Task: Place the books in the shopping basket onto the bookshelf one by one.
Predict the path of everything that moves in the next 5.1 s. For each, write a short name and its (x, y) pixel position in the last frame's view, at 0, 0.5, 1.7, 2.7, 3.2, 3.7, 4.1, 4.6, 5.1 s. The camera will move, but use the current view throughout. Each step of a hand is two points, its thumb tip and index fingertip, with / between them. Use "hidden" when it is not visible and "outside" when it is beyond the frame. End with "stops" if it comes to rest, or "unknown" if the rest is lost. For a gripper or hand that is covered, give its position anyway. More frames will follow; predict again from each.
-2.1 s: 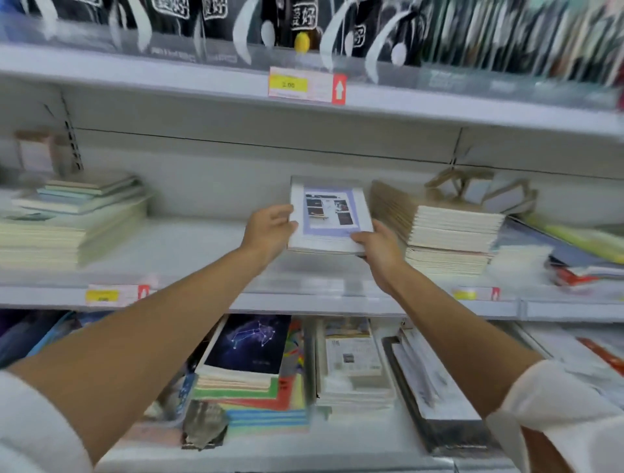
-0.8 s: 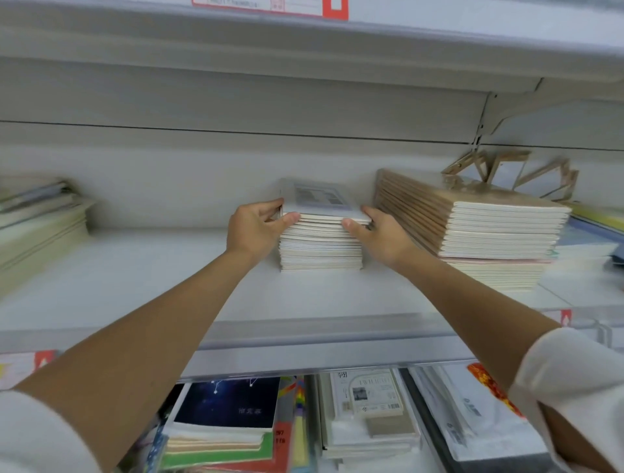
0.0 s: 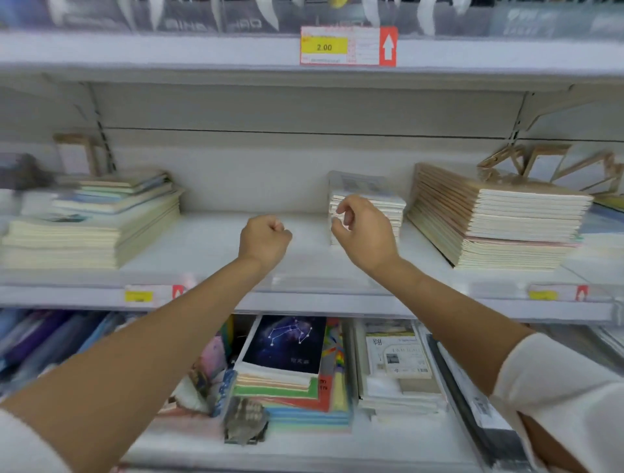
white notebook with small blue drawings: hidden outside outside outside outside outside (192, 361) (347, 219) (372, 174)
left hand: (280, 241)/(277, 240) (91, 394)/(52, 412) outside outside outside outside (123, 392)/(138, 354) (300, 266)/(314, 239) (336, 185)/(341, 176)
right hand: (337, 219)/(339, 215) (163, 355)/(164, 361) outside outside outside outside (240, 368)/(222, 352) (395, 240)/(379, 229) (401, 174)/(396, 180)

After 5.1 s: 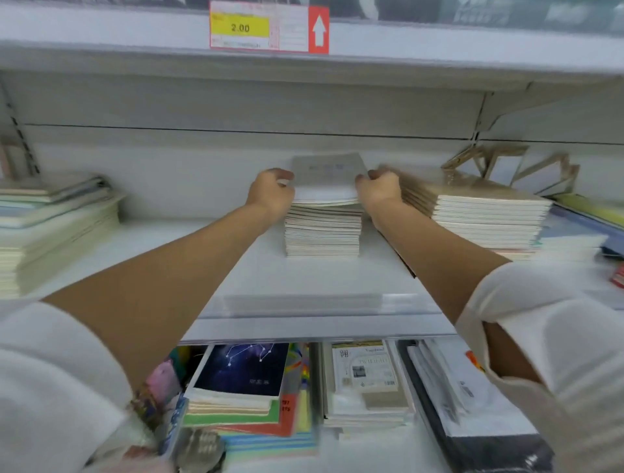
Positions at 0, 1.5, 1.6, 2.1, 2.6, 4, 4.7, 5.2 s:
peach patterned notebook: outside outside outside outside outside outside outside (99, 345)
left hand: (288, 191)/(295, 180) (138, 291)/(116, 298) (74, 343)/(40, 356) outside outside outside outside outside
right hand: (359, 178)/(353, 184) (211, 277)/(209, 277) (165, 322)/(159, 322) outside outside outside outside (100, 427)/(90, 372)

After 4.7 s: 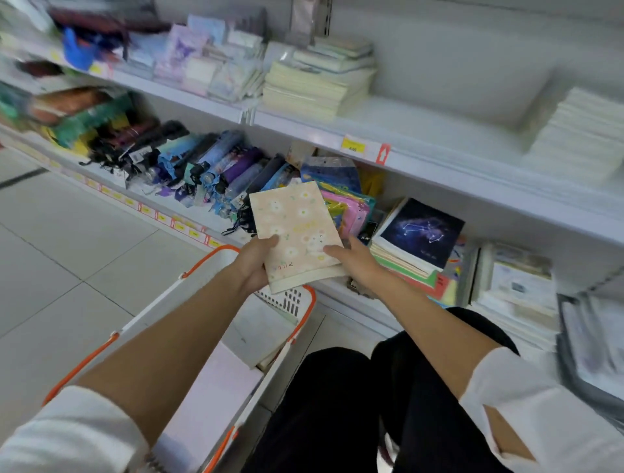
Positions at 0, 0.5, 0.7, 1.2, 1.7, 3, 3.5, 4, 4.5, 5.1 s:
peach patterned notebook: (295, 232) (394, 164) (478, 136) outside (618, 86) stops
left hand: (278, 241)/(285, 233) (374, 166)/(368, 154) (448, 143)/(448, 131) (612, 82)/(605, 55) (607, 88)/(586, 78) (586, 101)/(574, 69) (560, 109)/(536, 87) (415, 162)/(416, 168) (243, 254)/(239, 255) (157, 387)/(156, 388)
right hand: (323, 249)/(327, 237) (435, 195)/(430, 165) (524, 168)/(532, 140) outside outside (613, 105)/outside outside (459, 157)/(464, 170) (280, 247)/(292, 267) (241, 324)/(251, 317)

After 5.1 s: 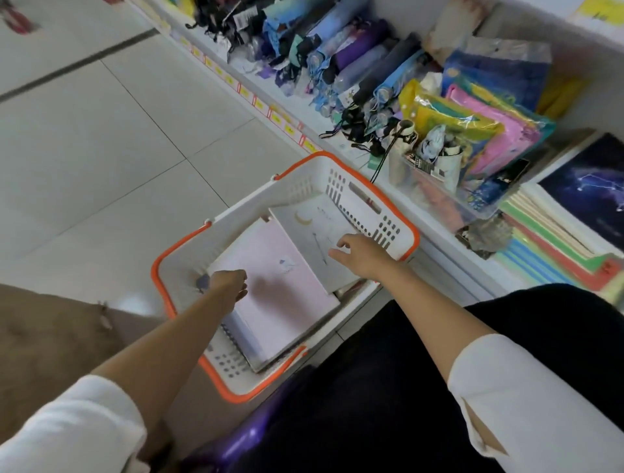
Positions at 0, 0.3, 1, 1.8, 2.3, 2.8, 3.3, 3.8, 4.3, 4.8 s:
white notebook with crescent moon: (318, 239) (318, 239) (315, 243) (289, 257) (362, 169) outside outside outside outside outside
pale pink notebook: (273, 288) (273, 288) (270, 286) (303, 318) (366, 256) outside outside outside outside outside
left hand: (241, 282)/(240, 283) (239, 302)/(237, 303) (220, 267)/(250, 271) (263, 262)/(268, 253) (325, 168)/(335, 155) outside outside outside outside outside
right hand: (329, 249)/(339, 243) (304, 269)/(318, 251) (295, 279)/(300, 279) (315, 249)/(337, 230) (412, 195)/(413, 185) outside outside outside outside outside

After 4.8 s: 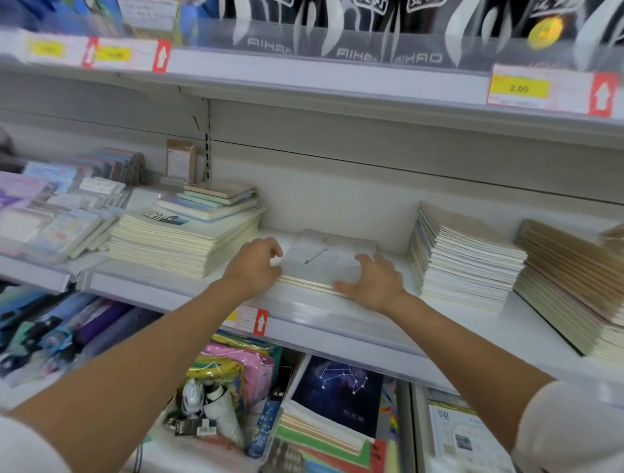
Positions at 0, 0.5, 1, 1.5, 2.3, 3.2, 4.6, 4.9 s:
light green notebook with white spine: outside outside outside outside outside outside (153, 440) (263, 327)
white notebook with small orange motif: hidden hidden hidden hidden hidden outside outside (103, 435)
left hand: (278, 266)/(280, 257) (105, 381)/(82, 398) outside outside outside outside (50, 421)/(69, 406) (189, 335)/(197, 316)
right hand: (334, 282)/(355, 255) (188, 376)/(181, 381) outside outside outside outside (201, 461)/(198, 401) (313, 348)/(310, 319)

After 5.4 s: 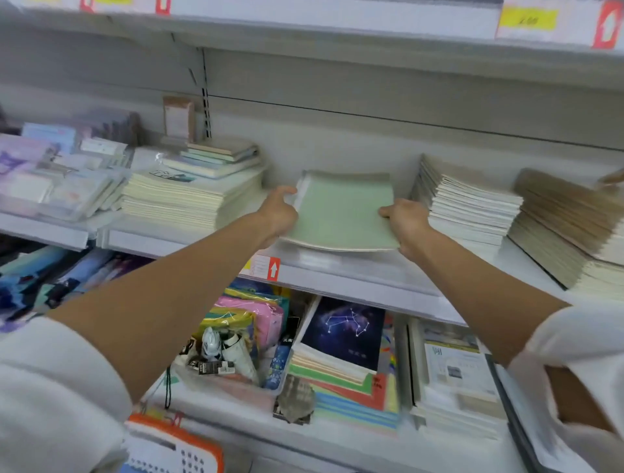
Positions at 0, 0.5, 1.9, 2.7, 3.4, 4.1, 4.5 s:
light green notebook with white spine: (343, 212) (334, 219) (328, 209) (328, 209) hidden hidden hidden
white notebook with small orange motif: (267, 279) (329, 244) (312, 233) (312, 233) hidden hidden hidden
left hand: (289, 218)/(295, 194) (302, 227)/(290, 193) (256, 209)/(253, 212) outside outside outside outside
right hand: (379, 216)/(378, 210) (365, 229)/(370, 223) (341, 219)/(334, 215) outside outside outside outside

